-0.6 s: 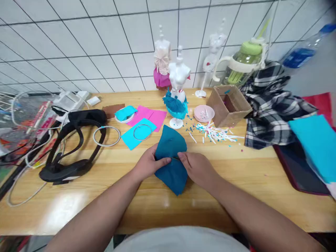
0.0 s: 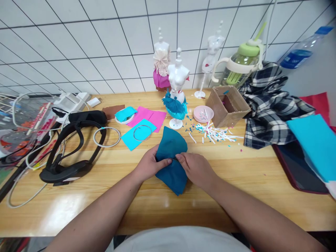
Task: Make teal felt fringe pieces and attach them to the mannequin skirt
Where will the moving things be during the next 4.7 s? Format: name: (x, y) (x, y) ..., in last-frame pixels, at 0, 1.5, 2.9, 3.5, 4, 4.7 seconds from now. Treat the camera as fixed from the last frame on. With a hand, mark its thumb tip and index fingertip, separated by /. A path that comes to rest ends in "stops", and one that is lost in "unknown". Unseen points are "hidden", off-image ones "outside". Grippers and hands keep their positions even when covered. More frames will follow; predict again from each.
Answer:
left hand: (173, 160)/(171, 148) (174, 163)/(173, 155) (175, 161)/(174, 149) (175, 162)/(175, 152) (176, 163)/(176, 153) (176, 162)/(176, 155)

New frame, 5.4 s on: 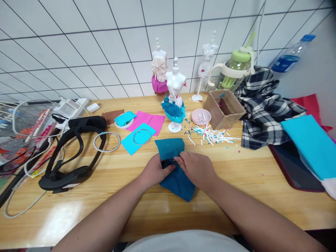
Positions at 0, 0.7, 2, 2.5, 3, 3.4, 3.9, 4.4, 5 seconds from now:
teal felt piece: (174, 170) (174, 159) (178, 163) (170, 147) (162, 141) (165, 142) (167, 144) stops
long teal felt piece: hidden (129, 136) (129, 153) stops
black thread snips: (172, 162) (186, 157) (196, 145) (205, 137) (179, 169) (178, 169) (178, 169) (176, 167) (176, 165)
left hand: (176, 167)/(178, 155) (128, 138)/(125, 134) (178, 174)/(182, 154) (170, 158)/(171, 155) (167, 155)/(163, 143) (170, 157)/(167, 144) (173, 159)/(168, 144) (173, 158)/(169, 145) (174, 159)/(169, 143)
right hand: (177, 158)/(184, 163) (186, 158)/(183, 150) (186, 154)/(187, 136) (202, 138)/(195, 139) (175, 167)/(176, 173) (175, 166)/(172, 170) stops

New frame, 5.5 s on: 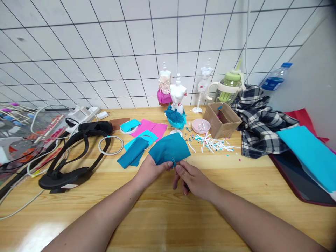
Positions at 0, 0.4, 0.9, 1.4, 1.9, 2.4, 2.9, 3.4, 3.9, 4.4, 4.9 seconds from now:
teal felt piece: (170, 148) (170, 150) (171, 152) (169, 150) (170, 151) (171, 153) (170, 154) (171, 155) stops
left hand: (175, 162)/(172, 148) (176, 163)/(173, 147) (172, 159)/(172, 149) (171, 157)/(169, 146) (171, 157)/(169, 145) (173, 160)/(172, 149) (170, 157)/(171, 149) (171, 160)/(172, 153) (172, 160)/(173, 154) (174, 163)/(175, 159) (171, 158)/(169, 158)

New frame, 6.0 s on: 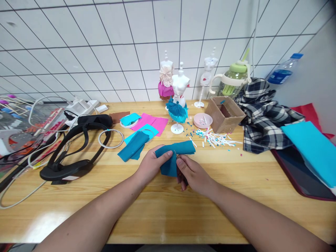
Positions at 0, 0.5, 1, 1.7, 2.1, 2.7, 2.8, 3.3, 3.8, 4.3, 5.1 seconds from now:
teal felt piece: (172, 155) (173, 157) (173, 159) (173, 160) (173, 162) (172, 160) (172, 159) (171, 159) (169, 163) (169, 163) (170, 167)

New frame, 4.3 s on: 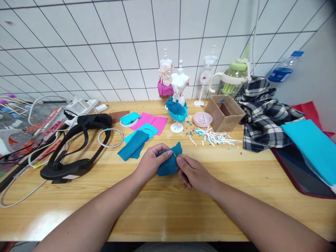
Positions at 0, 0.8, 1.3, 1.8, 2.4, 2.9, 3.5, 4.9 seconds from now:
teal felt piece: (169, 162) (168, 166) (162, 155) (150, 150) stops
black thread snips: (176, 157) (176, 155) (187, 147) (182, 163) (210, 129) (186, 152) (176, 160) (176, 160)
thin roll of tape: (146, 132) (146, 132) (146, 132) (141, 133) (139, 129) (81, 121) (168, 146) (172, 149)
left hand: (175, 152)/(170, 154) (177, 154)/(174, 156) (163, 141)/(163, 140) (146, 138)/(146, 136) (139, 131)/(139, 130) (93, 130)/(95, 128) (167, 156)/(170, 150) (174, 162)/(179, 160)
right hand: (177, 157)/(179, 170) (175, 156)/(175, 165) (184, 149)/(185, 156) (183, 166)/(177, 161) (204, 132)/(199, 130) (185, 157)/(182, 151) (182, 154)/(180, 140) (181, 159)/(179, 145)

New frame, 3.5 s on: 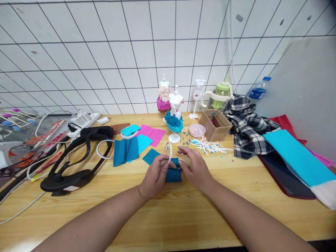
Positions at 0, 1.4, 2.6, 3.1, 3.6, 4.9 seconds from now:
thin roll of tape: (167, 154) (171, 156) (168, 158) (168, 159) (168, 159) (144, 142)
left hand: (167, 164)/(169, 158) (172, 169)/(177, 167) (170, 171)/(175, 168) (170, 172)/(174, 169) (171, 170)/(175, 167) (150, 146)/(151, 147)
right hand: (180, 162)/(178, 149) (179, 167)/(177, 154) (177, 165)/(178, 157) (176, 167)/(178, 161) (180, 162)/(178, 156) (182, 166)/(182, 170)

